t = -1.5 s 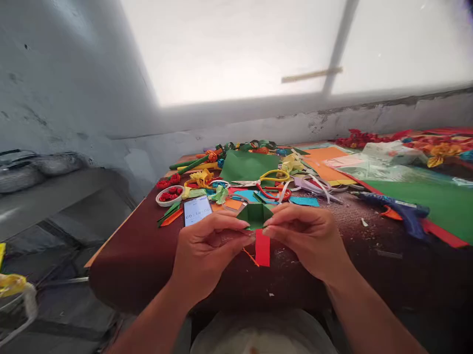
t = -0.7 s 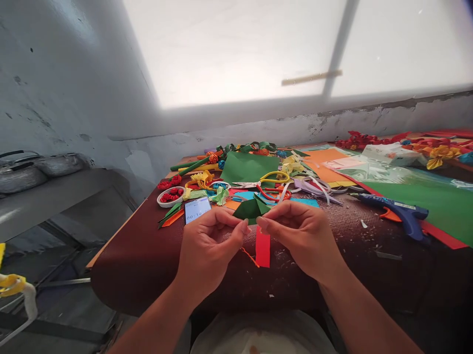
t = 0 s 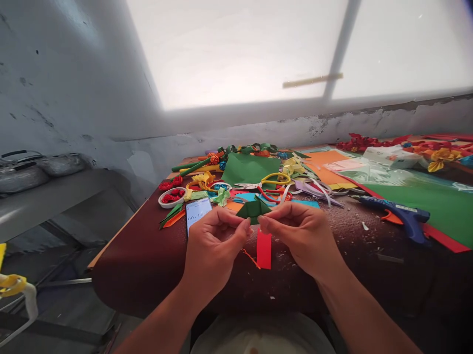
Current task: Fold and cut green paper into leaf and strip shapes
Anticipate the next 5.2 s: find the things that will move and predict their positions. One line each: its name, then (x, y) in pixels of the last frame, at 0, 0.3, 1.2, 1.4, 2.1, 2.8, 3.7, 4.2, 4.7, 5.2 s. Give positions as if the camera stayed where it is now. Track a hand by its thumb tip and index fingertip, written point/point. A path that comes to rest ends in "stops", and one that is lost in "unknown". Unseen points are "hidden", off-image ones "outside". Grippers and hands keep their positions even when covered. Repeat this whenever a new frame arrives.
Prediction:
green paper piece: (253, 209) (251, 213) (263, 244) (265, 246) (265, 267) (261, 275) (265, 243) (261, 238) (263, 228) (260, 228)
left hand: (253, 221)/(243, 228) (252, 221)/(227, 217) (260, 240)/(247, 231) (265, 245)/(255, 231) (260, 253)/(257, 229) (263, 262)/(251, 281) (255, 264)/(263, 240) (257, 259)/(260, 251) (261, 234)/(253, 243) (257, 236)/(246, 241)
right hand: (257, 229)/(267, 222) (257, 226)/(270, 218) (278, 255)/(274, 268) (275, 258)/(265, 266) (273, 292)/(263, 237) (275, 299)/(260, 274) (268, 238)/(269, 228) (270, 236)/(270, 227) (269, 243)/(266, 232) (262, 243)/(270, 236)

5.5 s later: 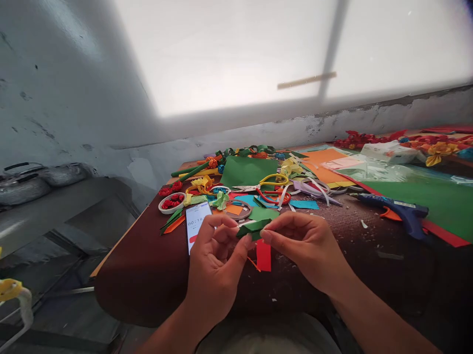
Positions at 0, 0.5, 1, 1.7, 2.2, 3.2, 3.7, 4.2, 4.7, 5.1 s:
green paper piece: (254, 229) (254, 229) (256, 232) (255, 234) (254, 237) (234, 250) (148, 222) hidden hidden hidden
red paper strip: (264, 256) (264, 256) (264, 256) (264, 256) (264, 256) (264, 256) (264, 256) (264, 256) (264, 256) (269, 270)
left hand: (249, 235)/(234, 232) (250, 235)/(236, 232) (252, 245)/(255, 237) (249, 238)/(256, 236) (252, 246)/(245, 239) (232, 259)/(233, 255) (141, 230)/(152, 222) (147, 225)/(141, 211) (152, 257)/(150, 240) (270, 298)/(283, 285)
right hand: (261, 240)/(266, 235) (259, 243)/(266, 233) (263, 247)/(258, 228) (258, 237)/(262, 229) (263, 231)/(266, 231) (235, 235)/(231, 257) (265, 200)/(264, 208) (259, 223)/(254, 203) (265, 232)/(257, 214) (274, 222)/(264, 219)

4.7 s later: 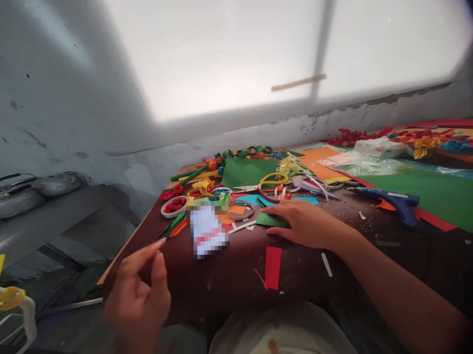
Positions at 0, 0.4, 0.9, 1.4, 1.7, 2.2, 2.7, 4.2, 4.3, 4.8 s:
green paper piece: (271, 219) (269, 217) (266, 239) (262, 235) (266, 234) (271, 233) (268, 232) (263, 233) stops
left hand: (162, 259)/(159, 242) (279, 292)/(291, 278) (253, 254)/(262, 249) (254, 245)/(246, 253) (262, 243)/(242, 237) (273, 238)/(254, 218) (272, 237)/(248, 218) (266, 241)/(252, 228) (263, 241)/(252, 228) (263, 253)/(271, 249)
right hand: (270, 228)/(261, 212) (278, 218)/(268, 217) (278, 246)/(271, 246) (271, 236)/(282, 237) (276, 231)/(286, 229) (281, 230)/(285, 212) (271, 234)/(276, 211) (278, 239)/(284, 228) (279, 241)/(285, 231) (283, 246)/(276, 237)

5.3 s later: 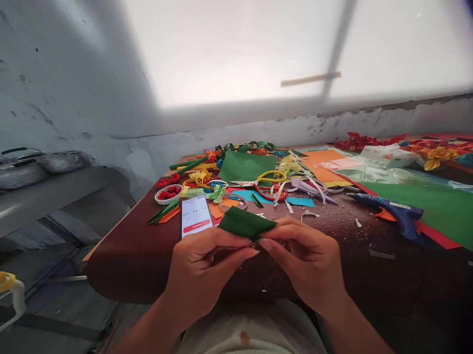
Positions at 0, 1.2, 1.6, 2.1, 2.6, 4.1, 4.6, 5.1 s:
green paper piece: (247, 225) (250, 222) (244, 221) (250, 217) (258, 231) (262, 222) (260, 231) (253, 226)
left hand: (252, 252)/(250, 250) (256, 237)/(226, 198) (247, 235)/(227, 195) (257, 234)/(261, 249) (249, 234)/(252, 261) (248, 230)/(248, 259) (239, 237)/(234, 220) (248, 248)/(254, 247)
right hand: (262, 243)/(261, 240) (259, 239)/(276, 212) (276, 221)/(285, 205) (267, 231)/(271, 224) (271, 264)/(253, 258) (269, 232)/(281, 219) (281, 247)/(269, 237) (261, 255)/(260, 247)

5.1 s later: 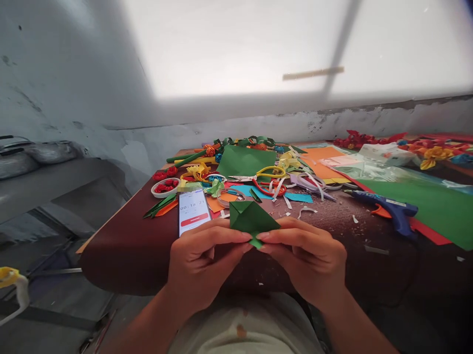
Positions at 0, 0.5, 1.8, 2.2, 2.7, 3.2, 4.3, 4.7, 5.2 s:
green paper piece: (252, 220) (255, 217) (255, 212) (253, 210) (250, 211) (256, 222) (255, 217) (258, 217) (260, 243)
left hand: (246, 242)/(253, 241) (255, 239)/(260, 234) (256, 227)/(239, 191) (256, 223)/(239, 192) (253, 223)/(235, 195) (243, 219)/(247, 211) (251, 228)/(249, 255) (251, 232)/(248, 254) (257, 249)/(244, 273)
right hand: (260, 249)/(259, 241) (265, 237)/(263, 235) (259, 227)/(277, 208) (258, 226)/(274, 209) (255, 228)/(271, 213) (270, 243)/(250, 241) (253, 235)/(254, 236) (254, 233)/(277, 232) (269, 233)/(264, 228)

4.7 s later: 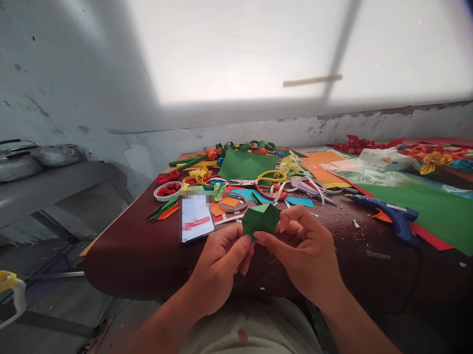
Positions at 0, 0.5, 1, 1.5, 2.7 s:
green paper piece: (260, 220) (262, 246) (261, 233) (257, 228) (257, 223)
left hand: (253, 235)/(250, 257) (260, 252)/(247, 276) (254, 250)/(259, 246) (252, 246)/(256, 243) (253, 240)/(254, 235)
right hand: (256, 236)/(279, 236) (272, 236)/(266, 232) (269, 230)/(269, 223) (269, 232)/(271, 226) (267, 240)/(268, 237)

